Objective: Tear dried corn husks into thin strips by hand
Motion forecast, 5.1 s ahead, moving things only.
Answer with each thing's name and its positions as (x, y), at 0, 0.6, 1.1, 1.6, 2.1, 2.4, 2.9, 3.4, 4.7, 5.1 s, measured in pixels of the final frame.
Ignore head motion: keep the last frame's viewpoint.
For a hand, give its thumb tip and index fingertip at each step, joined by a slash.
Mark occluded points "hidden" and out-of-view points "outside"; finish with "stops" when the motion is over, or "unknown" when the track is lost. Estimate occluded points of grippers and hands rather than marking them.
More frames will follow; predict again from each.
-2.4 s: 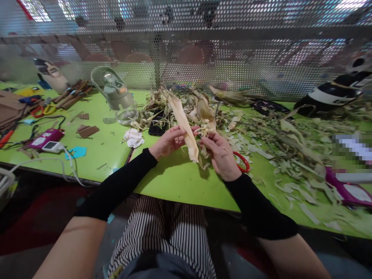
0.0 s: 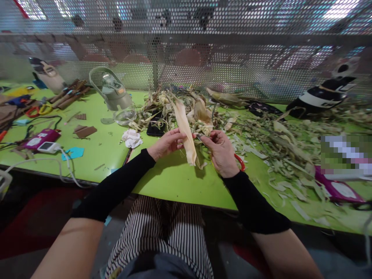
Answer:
long pale dried corn husk: (185, 130) (184, 129) (184, 131) (185, 132) (188, 133) (189, 135) (186, 132) (185, 131) (177, 124) (171, 118)
small knotted husk piece: (203, 129) (207, 128) (208, 130) (205, 130) (207, 131) (208, 132) (210, 133) (210, 131) (214, 128) (230, 124)
left hand: (190, 135)/(187, 134) (186, 133)/(183, 132) (186, 134)/(180, 137) (185, 134)/(180, 136) (191, 138)/(185, 138) (193, 142)/(184, 142) (189, 137)/(182, 137) (189, 136)/(182, 135) (182, 128)/(173, 130) (176, 121)/(166, 125)
right hand: (199, 137)/(209, 136) (208, 129)/(208, 135) (207, 131)/(211, 134) (203, 133)/(209, 133) (192, 141)/(195, 138) (192, 142)/(194, 139) (206, 131)/(212, 135) (204, 134)/(212, 133) (212, 129)/(220, 131) (223, 126)/(229, 124)

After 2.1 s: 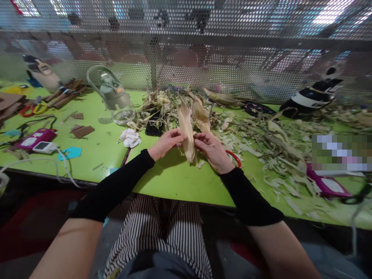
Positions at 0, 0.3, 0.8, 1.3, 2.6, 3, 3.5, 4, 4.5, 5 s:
long pale dried corn husk: (187, 132) (188, 134) (185, 131) (184, 130) (176, 123) (169, 118) (178, 123) (181, 126) (179, 127) (184, 133)
small knotted husk piece: (205, 130) (206, 131) (208, 132) (208, 130) (212, 127) (227, 123) hidden hidden hidden hidden
left hand: (189, 137)/(184, 137) (192, 141)/(182, 141) (188, 136)/(181, 136) (187, 135)/(181, 134) (181, 127)/(172, 129) (174, 121)/(165, 124) (182, 128)/(173, 129) (185, 132)/(177, 132) (183, 132)/(177, 131) (187, 138)/(184, 135)
right hand: (190, 140)/(193, 137) (190, 140)/(192, 138) (204, 131)/(210, 134) (202, 133)/(210, 132) (209, 128)/(217, 130) (220, 126)/(226, 123) (190, 125)/(192, 124) (185, 132)/(187, 131) (187, 132)/(188, 129) (192, 128)/(199, 125)

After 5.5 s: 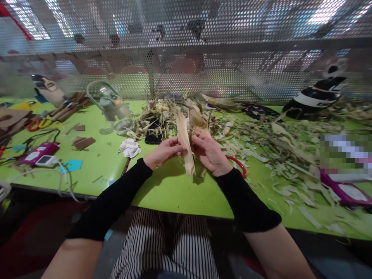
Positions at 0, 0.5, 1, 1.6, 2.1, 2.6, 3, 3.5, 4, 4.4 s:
long pale dried corn husk: (184, 141) (183, 139) (178, 136) stops
small knotted husk piece: hidden hidden hidden hidden hidden (229, 127) (221, 128) (222, 125) (228, 126) (230, 125)
left hand: (189, 148)/(186, 144) (188, 144)/(184, 142) (184, 140)/(180, 140) (185, 141)/(181, 140) (185, 140)/(182, 139) (185, 142)/(178, 143) (185, 142)/(178, 143) (185, 143)/(181, 143) stops
right hand: (189, 137)/(191, 135) (193, 133)/(197, 133) (198, 131)/(207, 130) (203, 125)/(200, 128) (205, 124)/(202, 130) (223, 133)/(221, 134) (218, 133)/(222, 130) (215, 125)/(225, 124) (227, 116)/(221, 122) (228, 116)/(222, 124)

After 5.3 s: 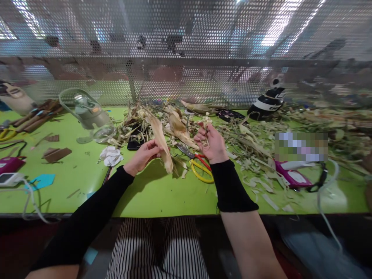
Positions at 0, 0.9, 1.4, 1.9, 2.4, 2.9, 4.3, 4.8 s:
small knotted husk piece: (206, 124) (195, 127) (191, 130) (189, 132) (193, 127) hidden hidden hidden
right hand: (206, 117)/(199, 124) (193, 125)/(197, 135) (191, 133)/(190, 132) (191, 135)/(183, 128) (192, 126)/(190, 122) (160, 145)/(169, 149) (163, 149)/(165, 153) (165, 150)/(167, 152)

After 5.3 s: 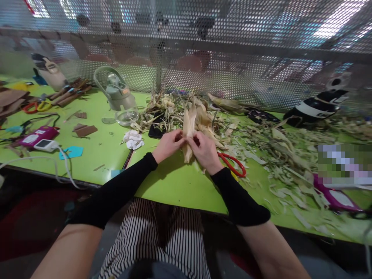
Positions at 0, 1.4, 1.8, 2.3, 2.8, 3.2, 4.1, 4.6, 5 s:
long pale dried corn husk: (189, 132) (182, 132) (189, 135) (191, 137) (186, 126) (185, 129) (174, 112) (195, 122) (196, 127)
pale corn husk strip: hidden hidden hidden hidden (194, 135) (192, 136) (204, 131) (206, 132) (210, 134)
left hand: (186, 139)/(182, 141) (182, 136)/(180, 139) (189, 141)/(185, 143) (191, 139)/(186, 142) (192, 136)/(185, 139) (189, 139)/(187, 142) (176, 125)/(173, 130) (195, 134)/(190, 144) (202, 141)/(188, 149)
right hand: (186, 138)/(192, 142) (343, 122)/(295, 129) (183, 140)/(190, 144) (186, 139)/(195, 140) (186, 139)/(195, 140) (186, 139)/(193, 143) (197, 136)/(206, 138) (197, 137)/(200, 137) (201, 140)/(201, 140)

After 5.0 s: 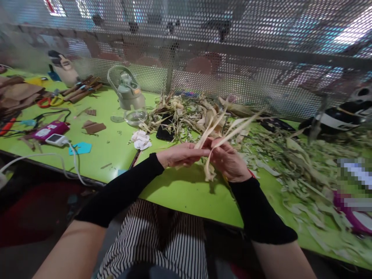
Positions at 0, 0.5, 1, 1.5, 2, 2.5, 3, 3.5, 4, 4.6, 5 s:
long pale dried corn husk: (208, 132) (194, 130) (192, 129) (195, 131) (202, 129) (199, 135) (191, 129) (187, 126) (183, 126) (197, 136) (198, 136)
pale corn husk strip: (223, 140) (208, 136) (207, 135) (201, 140) (213, 145) (207, 146) (201, 136) (196, 137) (193, 135) (203, 143) (204, 144)
left hand: (214, 148)/(197, 154) (196, 136)/(200, 139) (195, 136)/(197, 140) (201, 139)/(197, 142) (205, 143)/(207, 143) (209, 149)/(203, 147) (202, 141)/(196, 141) (197, 139)/(191, 140) (195, 136)/(189, 137) (200, 153)/(200, 149) (202, 153)/(196, 152)
right hand: (213, 147)/(212, 146) (201, 142)/(206, 143) (199, 140)/(207, 144) (199, 142)/(201, 145) (207, 143)/(208, 146) (201, 149)/(202, 149) (198, 144)/(200, 147) (196, 150)/(200, 152) (218, 162)/(219, 172) (204, 144)/(205, 147) (206, 146)/(209, 150)

